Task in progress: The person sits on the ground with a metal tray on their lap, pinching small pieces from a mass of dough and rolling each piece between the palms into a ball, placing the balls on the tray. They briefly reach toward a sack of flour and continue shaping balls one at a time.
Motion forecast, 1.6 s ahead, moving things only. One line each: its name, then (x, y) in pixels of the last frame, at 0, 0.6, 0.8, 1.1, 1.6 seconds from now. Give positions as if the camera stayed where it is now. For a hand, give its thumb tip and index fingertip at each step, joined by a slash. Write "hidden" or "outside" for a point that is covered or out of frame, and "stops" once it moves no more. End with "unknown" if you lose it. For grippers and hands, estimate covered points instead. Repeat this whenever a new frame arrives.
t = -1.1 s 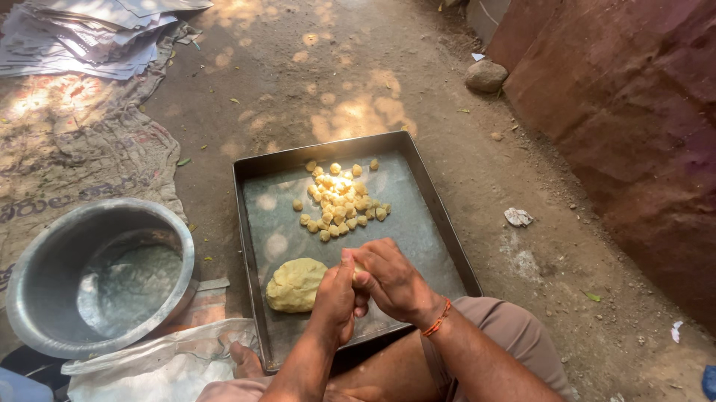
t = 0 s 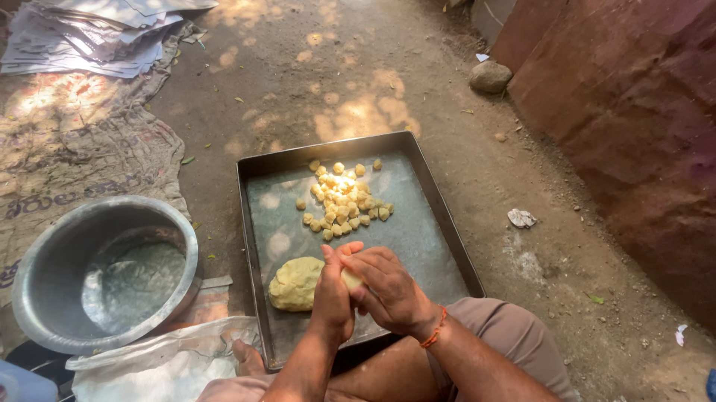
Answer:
hand-sized lump of yellow dough: (351, 278) (371, 279) (370, 290) (355, 275) hidden
small yellow dough ball: hidden hidden (392, 254) (379, 248) (354, 238)
left hand: (326, 250)/(359, 251) (379, 269)/(386, 285) (368, 277)/(379, 292) (346, 249)/(361, 250) (355, 254)/(366, 279)
right hand: (357, 285)/(350, 256) (381, 254)/(385, 269) (396, 235)/(390, 250) (374, 258)/(372, 232) (362, 272)/(364, 266)

